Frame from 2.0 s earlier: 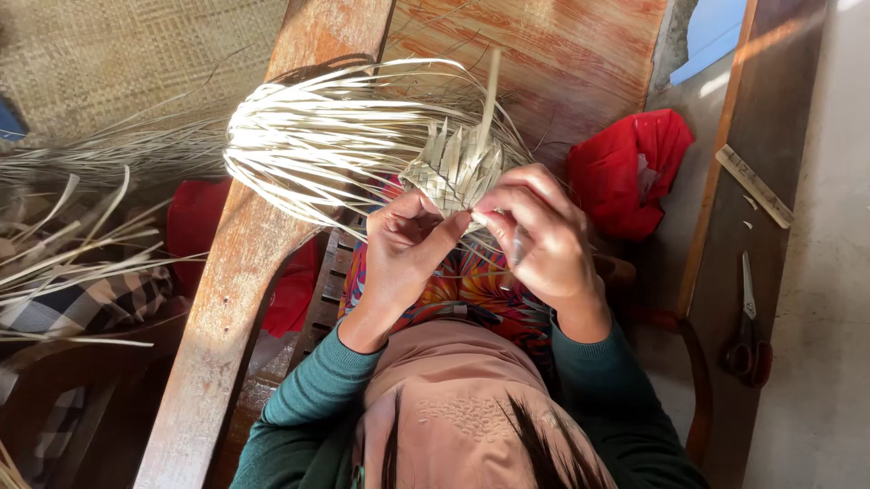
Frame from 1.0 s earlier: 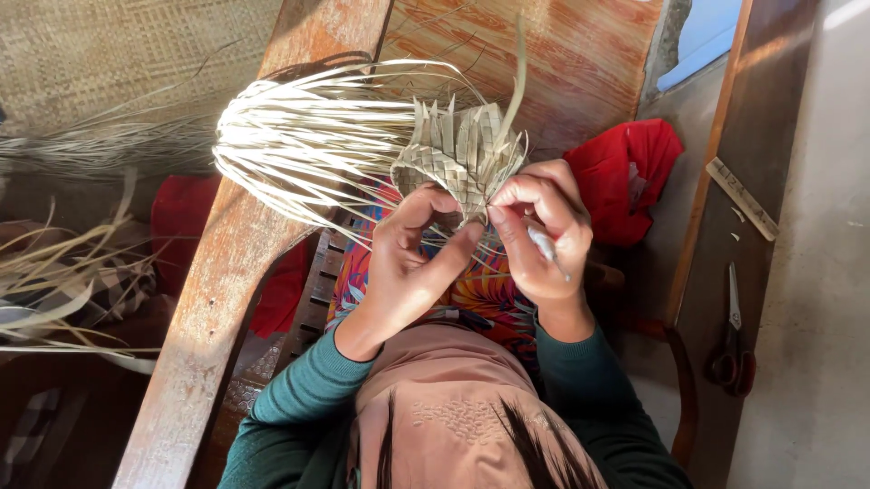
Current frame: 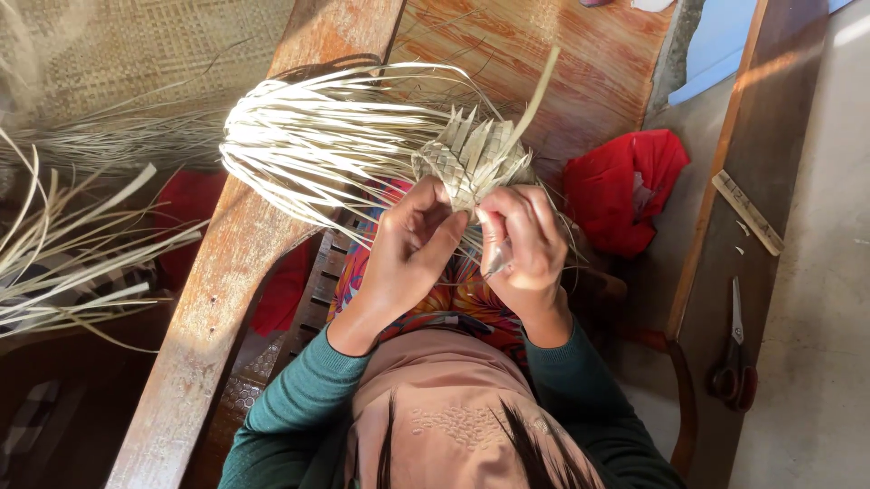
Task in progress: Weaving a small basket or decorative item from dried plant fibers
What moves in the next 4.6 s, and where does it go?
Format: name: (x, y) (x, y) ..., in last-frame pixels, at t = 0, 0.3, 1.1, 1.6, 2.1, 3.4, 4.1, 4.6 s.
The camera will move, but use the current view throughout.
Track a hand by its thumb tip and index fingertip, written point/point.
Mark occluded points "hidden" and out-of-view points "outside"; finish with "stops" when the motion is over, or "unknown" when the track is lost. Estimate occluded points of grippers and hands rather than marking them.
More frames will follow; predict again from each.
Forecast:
small woven palm-leaf basket: (472, 163) (467, 161) (429, 158) (445, 157) (451, 164) (434, 167) (433, 177) (433, 176)
small white-handled metal tool: (498, 259) (531, 247) (521, 230) (523, 209) (528, 211) (510, 221) (513, 215) (514, 213)
left hand: (463, 217)/(461, 216) (469, 212)/(466, 228) (450, 189)/(437, 173) (459, 204)/(453, 154) (457, 197)/(460, 170) (451, 197)/(449, 159) (432, 197)/(430, 164) (439, 198)/(432, 161)
right hand: (491, 207)/(477, 202) (495, 202)/(495, 203) (480, 193)/(507, 197) (474, 189)/(483, 196) (486, 187)/(495, 200) (460, 193)/(471, 204) (454, 195)/(469, 207) (453, 199)/(469, 203)

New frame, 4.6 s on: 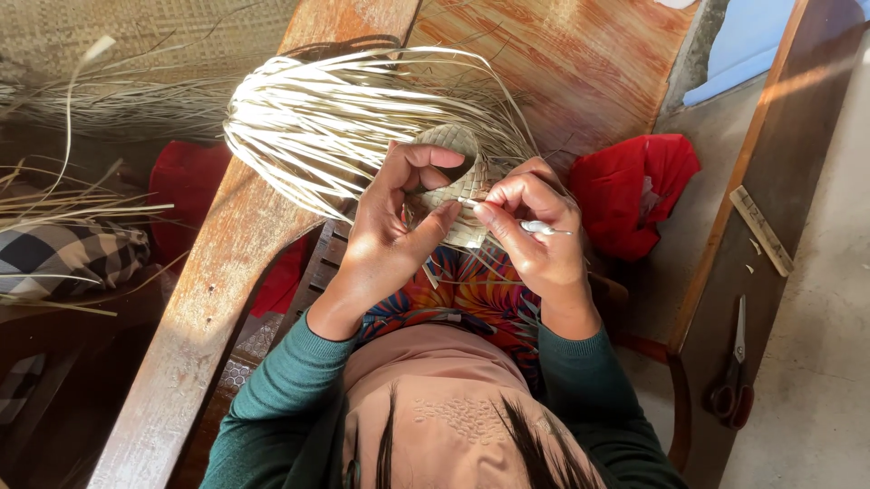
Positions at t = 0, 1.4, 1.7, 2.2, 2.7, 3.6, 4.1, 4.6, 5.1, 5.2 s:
small woven palm-leaf basket: (455, 181) (456, 179) (457, 176) (469, 208) (468, 215) (464, 222) (469, 232) (469, 229) (489, 201) (484, 198)
left hand: (460, 206)/(456, 165) (464, 209)/(451, 189) (456, 192)/(461, 192) (460, 207)/(466, 221) (462, 203)/(469, 221) (460, 205)/(467, 229) (459, 210)/(467, 233) (461, 218)/(466, 240) (473, 213)/(484, 220) (481, 223)/(487, 220)
right hand: (474, 206)/(491, 212) (483, 202)/(494, 211) (517, 210)/(547, 173) (519, 226)/(519, 218) (506, 224)/(506, 225) (519, 214)/(509, 220) (534, 219)/(518, 223) (534, 220)/(516, 224) (519, 227)/(524, 220) (512, 220)/(519, 217)

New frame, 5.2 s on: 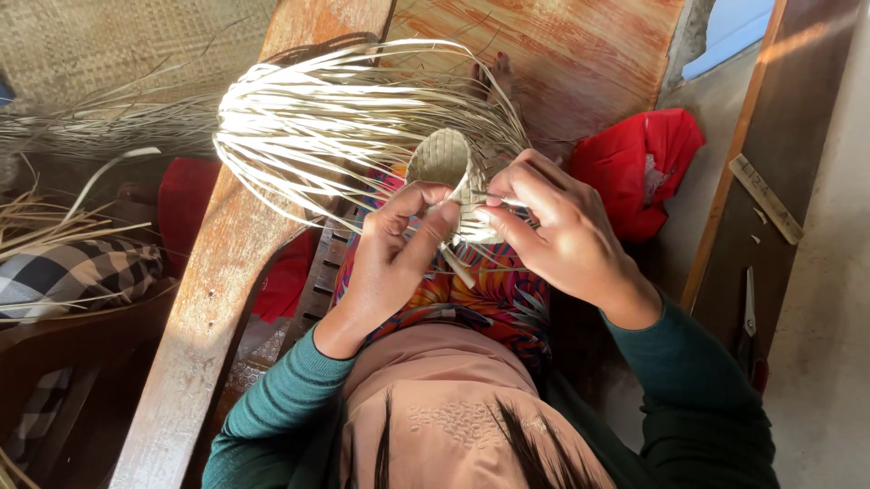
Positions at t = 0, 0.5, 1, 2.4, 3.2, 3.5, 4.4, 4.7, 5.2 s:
small woven palm-leaf basket: (457, 183) (459, 174) (455, 153) (466, 140) (473, 173) (467, 175) (458, 181) (448, 184) (460, 187)
small white-handled metal tool: (508, 201) (522, 183) (517, 176) (516, 216) (563, 194) (567, 194) (557, 201) (544, 209) (569, 205)
left hand: (455, 209)/(462, 206) (464, 195)/(468, 189) (454, 188)/(453, 180) (455, 179)/(461, 168) (504, 209)/(491, 198) (495, 209)/(475, 229) (477, 218)/(482, 224) (485, 223)/(454, 233) (466, 214)/(464, 221)
right hand: (487, 204)/(493, 200) (481, 197)/(485, 191) (479, 189)/(487, 182) (460, 210)/(479, 202) (501, 187)/(517, 187) (511, 186)/(531, 198) (492, 197)/(506, 205) (494, 201)/(497, 208) (518, 196)/(513, 194)

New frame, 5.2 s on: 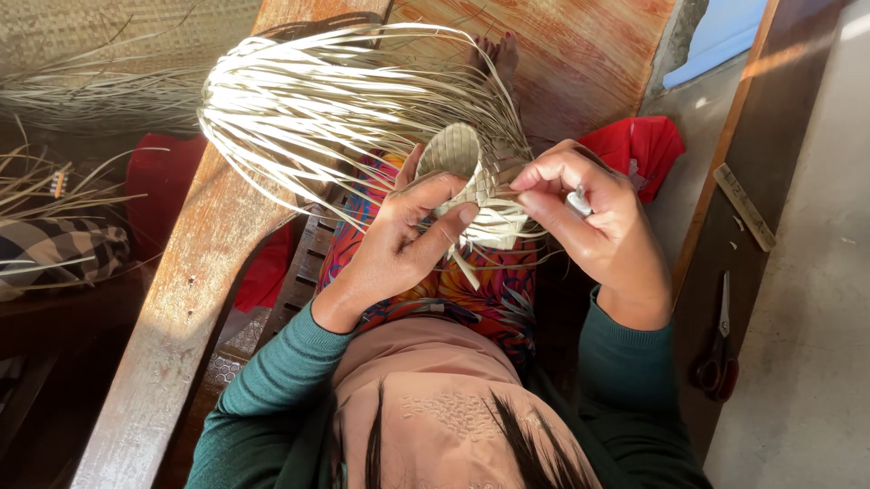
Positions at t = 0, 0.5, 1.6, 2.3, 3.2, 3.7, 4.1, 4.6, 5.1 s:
small woven palm-leaf basket: (469, 179) (483, 168) (476, 176) (467, 166) (477, 164) (481, 135) (481, 137) (440, 121) (454, 136)
small white-handled metal tool: (578, 204) (581, 222) (541, 221) (585, 204) (623, 163) (513, 211) (518, 213) (484, 201) (509, 211)
left hand: (474, 207)/(471, 215) (471, 226)/(492, 209) (469, 205)/(480, 204) (487, 217)/(472, 224) (471, 183)/(484, 157) (472, 169)/(481, 133) (477, 171)/(482, 152) (440, 148)/(445, 142) (471, 172)/(472, 169)
right hand: (527, 192)/(522, 190) (512, 205)/(534, 208) (523, 217)/(524, 204) (517, 208)/(527, 206) (567, 147)/(581, 144) (469, 196)/(483, 176) (481, 193)/(494, 194) (450, 184)/(463, 181) (468, 190)/(486, 195)

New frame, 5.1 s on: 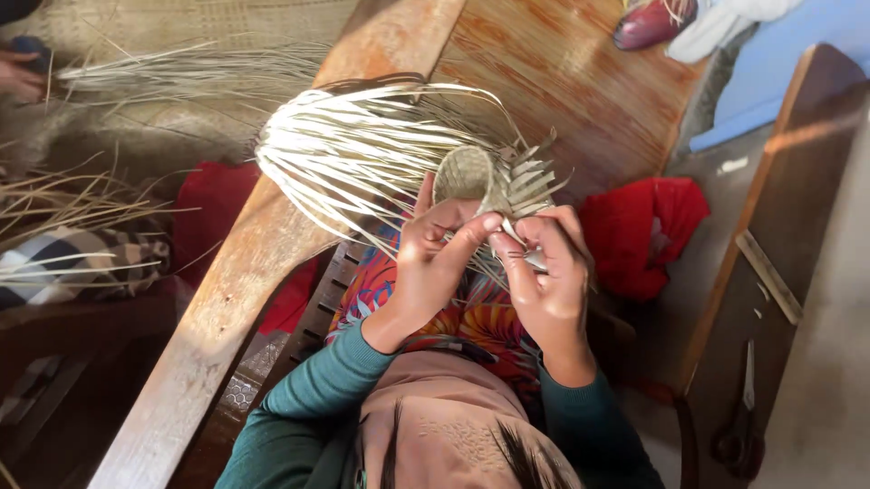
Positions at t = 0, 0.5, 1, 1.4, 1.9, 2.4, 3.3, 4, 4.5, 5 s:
small woven palm-leaf basket: (487, 187) (490, 197) (497, 214) (499, 220) (485, 214) (467, 215) (474, 217) (471, 205) (471, 184) (459, 180)
small white-handled metal tool: (533, 258) (495, 283) (558, 260) hidden hidden hidden hidden hidden (520, 237) (509, 230)
left hand: (499, 220)/(500, 217) (480, 206)/(481, 213) (468, 210)/(482, 208) (487, 230)/(496, 236) (485, 233)/(490, 237) (476, 248)/(474, 243) (474, 224)/(464, 184) (474, 222)/(478, 212) (462, 206)/(450, 202) (435, 209)/(437, 203)
right hand: (496, 236)/(512, 241) (477, 246)/(486, 247) (564, 270)/(569, 242) (536, 241)/(531, 206) (530, 240)/(526, 215) (502, 239)/(501, 226) (515, 236)/(487, 218) (509, 222)/(492, 216) (494, 220)/(478, 208) (488, 220)/(467, 197)

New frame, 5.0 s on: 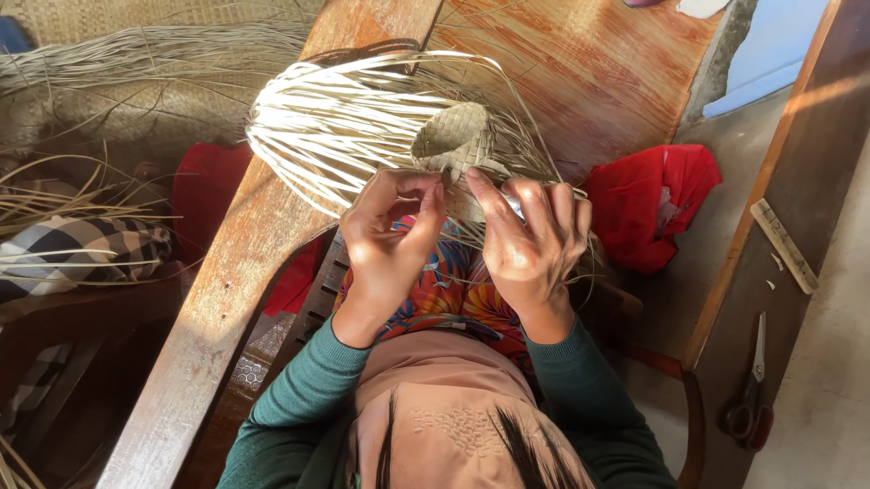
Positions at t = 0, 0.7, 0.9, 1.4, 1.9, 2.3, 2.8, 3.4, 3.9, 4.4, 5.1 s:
small woven palm-leaf basket: (459, 155) (356, 128) (323, 123) (316, 116) (340, 121) (355, 120) (357, 120) (381, 116) (410, 133) (429, 142) (447, 157)
small white-handled metal tool: (514, 208) hidden hidden hidden hidden hidden hidden (462, 179) (468, 210) (502, 206) (519, 215)
left hand: (435, 187)/(437, 180) (362, 178)/(360, 178) (328, 169)/(325, 167) (317, 150)/(318, 154) (338, 145)/(336, 149) (332, 131)/(331, 141) (337, 129)/(329, 130) (381, 148)/(379, 136) (414, 181)/(416, 181) (418, 179)/(427, 187) (478, 215)/(442, 190)
right hand: (491, 198)/(468, 173) (404, 168)/(372, 159) (364, 158)/(355, 157) (372, 150)/(362, 150) (383, 157)/(384, 150) (389, 153)/(397, 98) (381, 160)/(386, 95) (410, 153)/(409, 143) (446, 173)/(441, 178) (463, 179)/(461, 168) (468, 185)/(466, 184)

